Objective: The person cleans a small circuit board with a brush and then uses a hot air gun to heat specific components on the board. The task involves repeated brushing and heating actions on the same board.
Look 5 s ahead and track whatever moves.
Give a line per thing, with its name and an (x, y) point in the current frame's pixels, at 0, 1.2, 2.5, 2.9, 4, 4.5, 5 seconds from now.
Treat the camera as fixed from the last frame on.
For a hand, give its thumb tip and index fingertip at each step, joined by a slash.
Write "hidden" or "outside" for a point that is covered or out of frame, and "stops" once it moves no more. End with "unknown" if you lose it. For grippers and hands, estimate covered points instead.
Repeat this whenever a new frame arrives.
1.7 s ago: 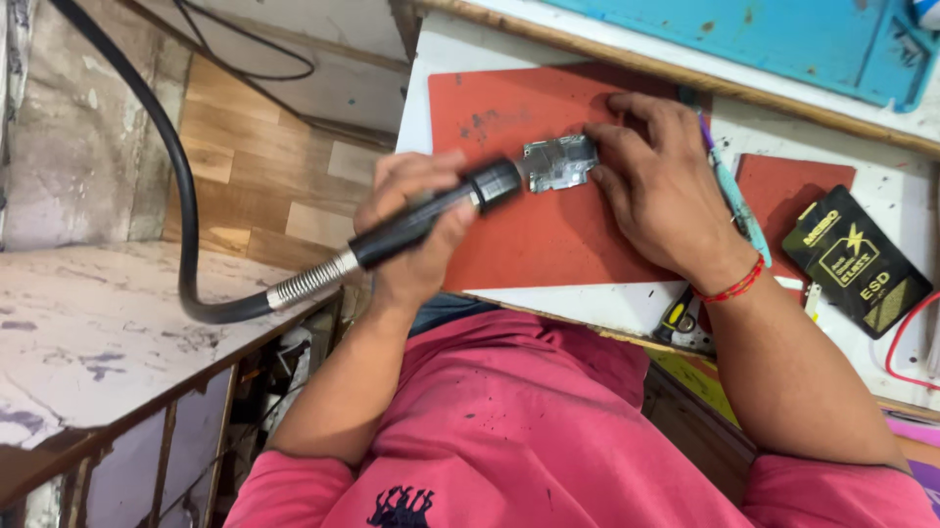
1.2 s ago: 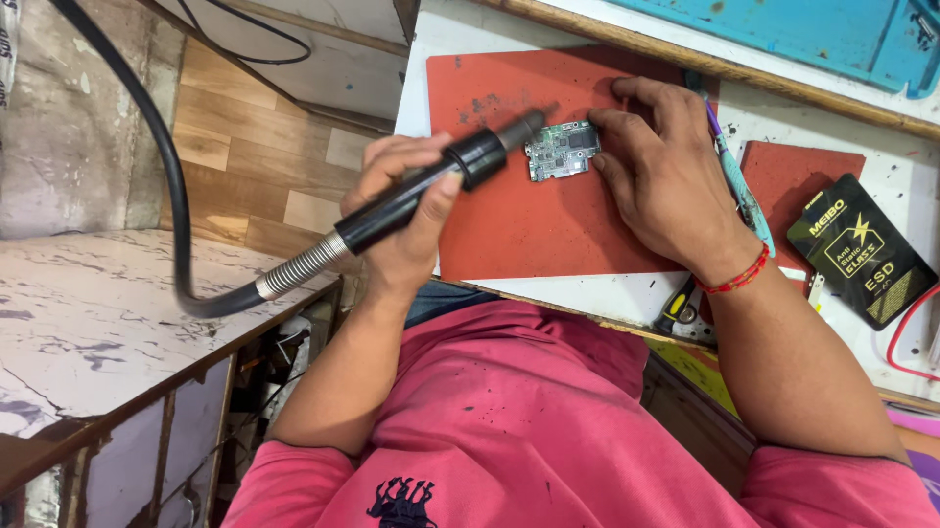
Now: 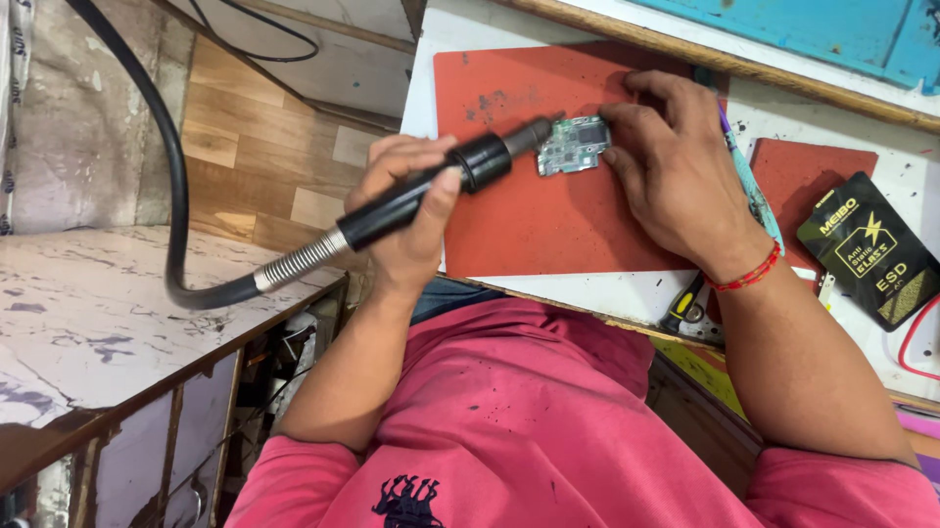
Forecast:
black hot air gun: (408, 205) (393, 212) (424, 227) (410, 217) (400, 208) (408, 211) (411, 219)
left hand: (467, 186)/(450, 170) (445, 188)/(433, 176) (473, 198)/(452, 178) (469, 201)/(449, 183) stops
right hand: (608, 155)/(606, 108) (614, 154)/(613, 114) (604, 161)/(601, 120) (600, 168)/(596, 126) (594, 168)/(588, 130) stops

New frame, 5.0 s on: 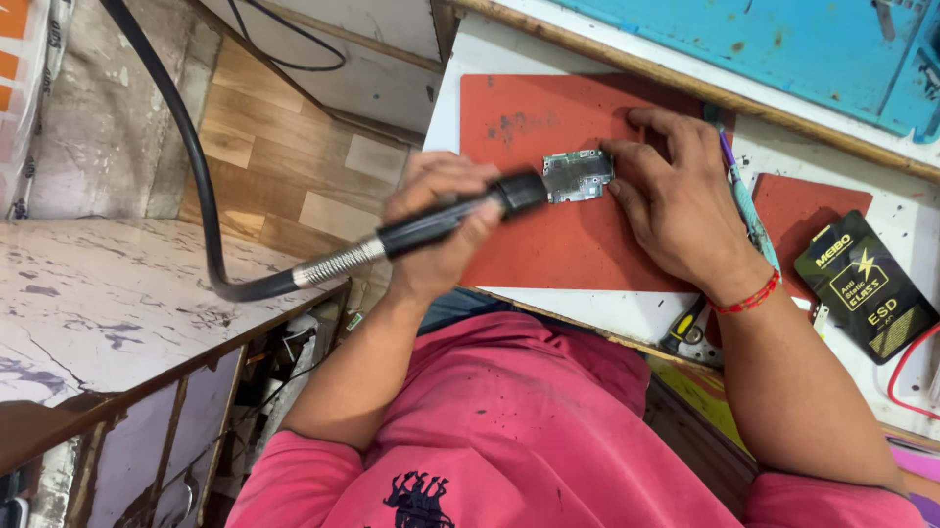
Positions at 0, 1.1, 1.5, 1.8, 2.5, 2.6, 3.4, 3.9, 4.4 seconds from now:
black hot air gun: (441, 223) (430, 216) (444, 236) (438, 219) (458, 231) (443, 210) (452, 231) (449, 236) (458, 231)
right hand: (618, 190)/(611, 148) (622, 189)/(619, 145) (625, 181)/(630, 146) (637, 179)/(637, 138) (640, 176)/(639, 139) (636, 179)/(635, 140) (624, 186)/(620, 150) (641, 174)/(638, 132) (626, 190)/(623, 148)

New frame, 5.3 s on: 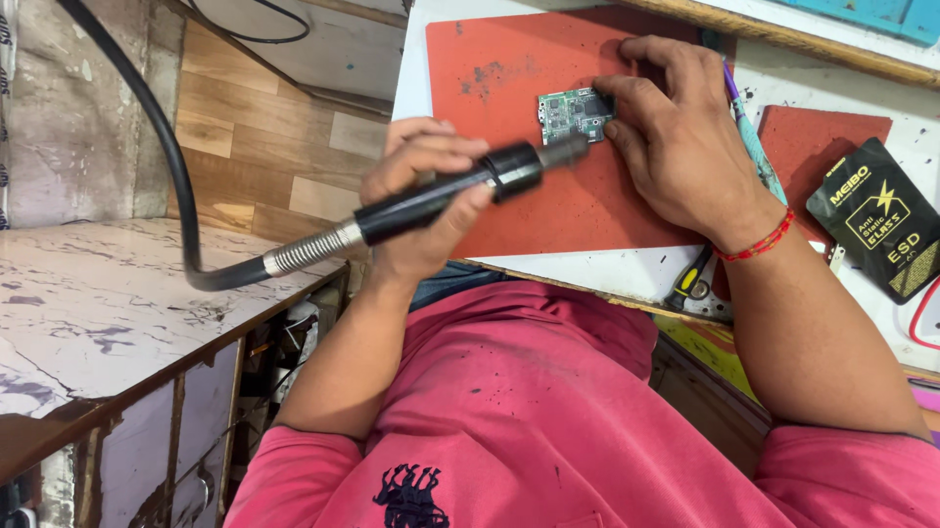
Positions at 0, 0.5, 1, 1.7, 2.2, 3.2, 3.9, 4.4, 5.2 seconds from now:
black hot air gun: (427, 202) (423, 203) (422, 211) (422, 209) (421, 205) (411, 189) (407, 195) (434, 197) (425, 190)
left hand: (481, 179)/(457, 159) (475, 175)/(449, 159) (475, 182)/(452, 163) (472, 181)/(450, 162) (453, 176)/(438, 163) (464, 181)/(456, 154) (470, 187)/(451, 162) (483, 174)/(468, 156) (486, 175)/(467, 157)

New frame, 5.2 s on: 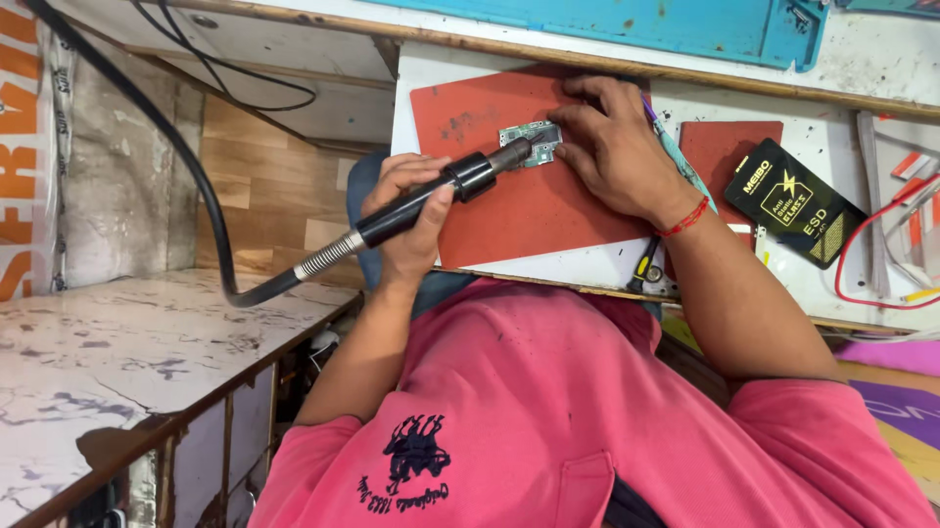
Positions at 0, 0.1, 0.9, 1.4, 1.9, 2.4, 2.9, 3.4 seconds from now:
black hot air gun: (410, 208) (410, 209) (388, 204) (402, 205) (420, 225) (434, 224) (428, 218) (413, 211)
left hand: (456, 193)/(441, 180) (449, 189)/(434, 176) (437, 190)/(423, 179) (446, 198)/(435, 183) (463, 208)/(441, 187) (473, 205)/(450, 180) stops

